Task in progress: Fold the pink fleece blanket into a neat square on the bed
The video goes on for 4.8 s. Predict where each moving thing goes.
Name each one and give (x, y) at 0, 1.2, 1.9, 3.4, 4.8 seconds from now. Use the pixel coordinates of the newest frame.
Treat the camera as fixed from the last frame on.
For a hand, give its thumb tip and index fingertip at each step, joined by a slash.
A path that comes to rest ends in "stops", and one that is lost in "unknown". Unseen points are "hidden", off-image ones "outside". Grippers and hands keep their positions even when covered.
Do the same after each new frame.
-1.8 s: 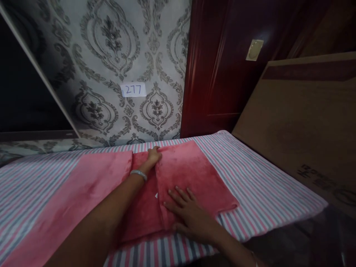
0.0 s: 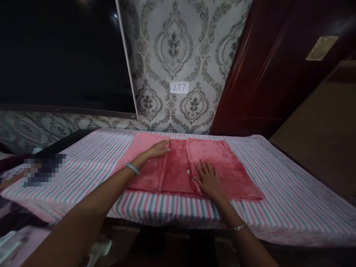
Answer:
right hand: (194, 177)/(195, 165) (165, 147)/(167, 141) (168, 149)/(171, 142) (158, 155)/(162, 148) (147, 177)/(155, 161)

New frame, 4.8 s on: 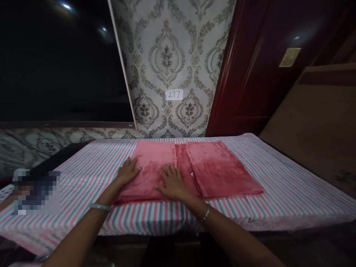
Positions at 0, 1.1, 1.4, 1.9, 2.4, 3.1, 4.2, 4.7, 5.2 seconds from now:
pink fleece blanket: (182, 168) (182, 168) (182, 168) (184, 169) (173, 167) (160, 171) (165, 158) (182, 177) (181, 176)
left hand: (141, 168)/(136, 159) (147, 165)/(146, 158) (200, 176)/(201, 167) (207, 190)/(204, 171) (155, 133)/(164, 136) (136, 157)/(135, 154) (138, 140)/(139, 139) (142, 182)/(144, 180) unknown
right hand: (154, 185)/(159, 168) (242, 166)/(245, 159) (244, 167)/(246, 164) (238, 165)/(236, 168) (166, 130)/(169, 127) (182, 160)/(182, 156) (197, 145)/(194, 139) unknown

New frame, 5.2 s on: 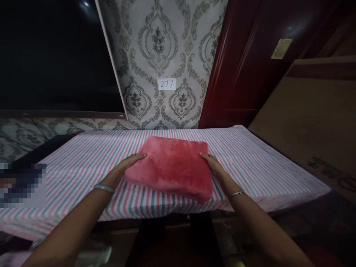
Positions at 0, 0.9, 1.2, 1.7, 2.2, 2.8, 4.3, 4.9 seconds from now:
pink fleece blanket: (172, 165) (164, 157) (167, 158) (165, 158) (165, 158) (166, 158) (163, 164) (163, 164)
right hand: (199, 154)/(199, 156) (198, 177)/(200, 158) (204, 170)/(196, 158) (202, 180)/(197, 168) (199, 169)/(198, 165) (197, 166)/(200, 159) (175, 149)/(180, 143) (170, 143)/(174, 140)

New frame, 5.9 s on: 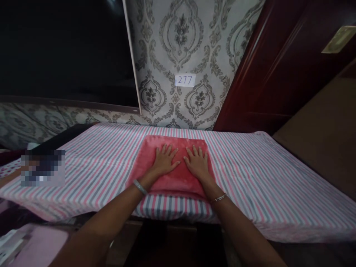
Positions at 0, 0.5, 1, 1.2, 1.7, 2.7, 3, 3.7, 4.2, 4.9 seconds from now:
pink fleece blanket: (174, 165) (174, 165) (174, 165) (174, 165) (174, 165) (177, 183) (177, 183) (177, 183) (177, 182) (176, 145)
left hand: (180, 162)/(177, 149) (177, 164)/(175, 150) (158, 175)/(159, 161) (154, 180)/(156, 165) (130, 176)/(146, 165) (170, 147)/(168, 142) (170, 152)/(168, 145) (157, 148)/(154, 143) (154, 145)/(150, 143) (141, 110)/(137, 106)
right hand: (185, 156)/(187, 148) (184, 161)/(187, 151) (185, 181)/(186, 167) (190, 190)/(188, 173) (213, 187)/(202, 172) (191, 147)/(191, 144) (190, 152)/(190, 147) (198, 153)/(198, 148) (202, 148)/(202, 146) (217, 119)/(218, 116)

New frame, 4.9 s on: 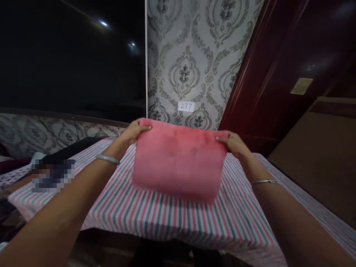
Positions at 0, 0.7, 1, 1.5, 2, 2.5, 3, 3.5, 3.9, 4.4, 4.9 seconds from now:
pink fleece blanket: (179, 159) (178, 175) stops
left hand: (153, 130)/(149, 126) (152, 177)/(158, 173) (179, 173)/(176, 160) (176, 166)/(173, 159) (167, 156)/(164, 151) (169, 155)/(165, 150) (184, 177)/(183, 166) (157, 169)/(154, 160) (175, 156)/(174, 150) (169, 156)/(166, 151) (183, 160)/(182, 153)
right hand: (213, 140)/(215, 137) (205, 189)/(199, 178) (185, 168)/(184, 159) (186, 164)/(186, 159) (190, 159)/(193, 156) (192, 157)/(194, 154) (189, 174)/(189, 165) (189, 173)/(189, 165) (188, 155)/(189, 151) (187, 158)/(188, 154) (187, 158)/(188, 154)

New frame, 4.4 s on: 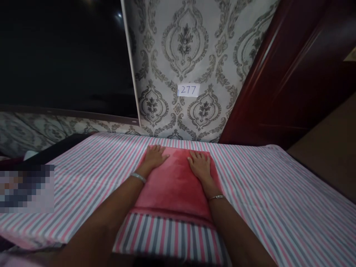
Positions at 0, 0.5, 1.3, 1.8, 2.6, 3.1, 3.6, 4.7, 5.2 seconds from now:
pink fleece blanket: (176, 183) (176, 183) (176, 183) (176, 183) (176, 183) (185, 179) (182, 204) (179, 201) (180, 200)
left hand: (168, 155)/(165, 148) (184, 160)/(183, 151) (163, 165)/(162, 153) (175, 187)/(175, 171) (148, 209)/(156, 188) (130, 179)/(142, 164) (149, 148)/(151, 141) (158, 163)/(154, 157) (151, 160)/(145, 156)
right hand: (189, 157)/(191, 152) (190, 157)/(191, 152) (189, 160)/(191, 152) (185, 184)/(187, 170) (207, 219)/(203, 197) (242, 196)/(232, 173) (224, 150)/(225, 145) (198, 171)/(198, 162) (214, 167)/(219, 164)

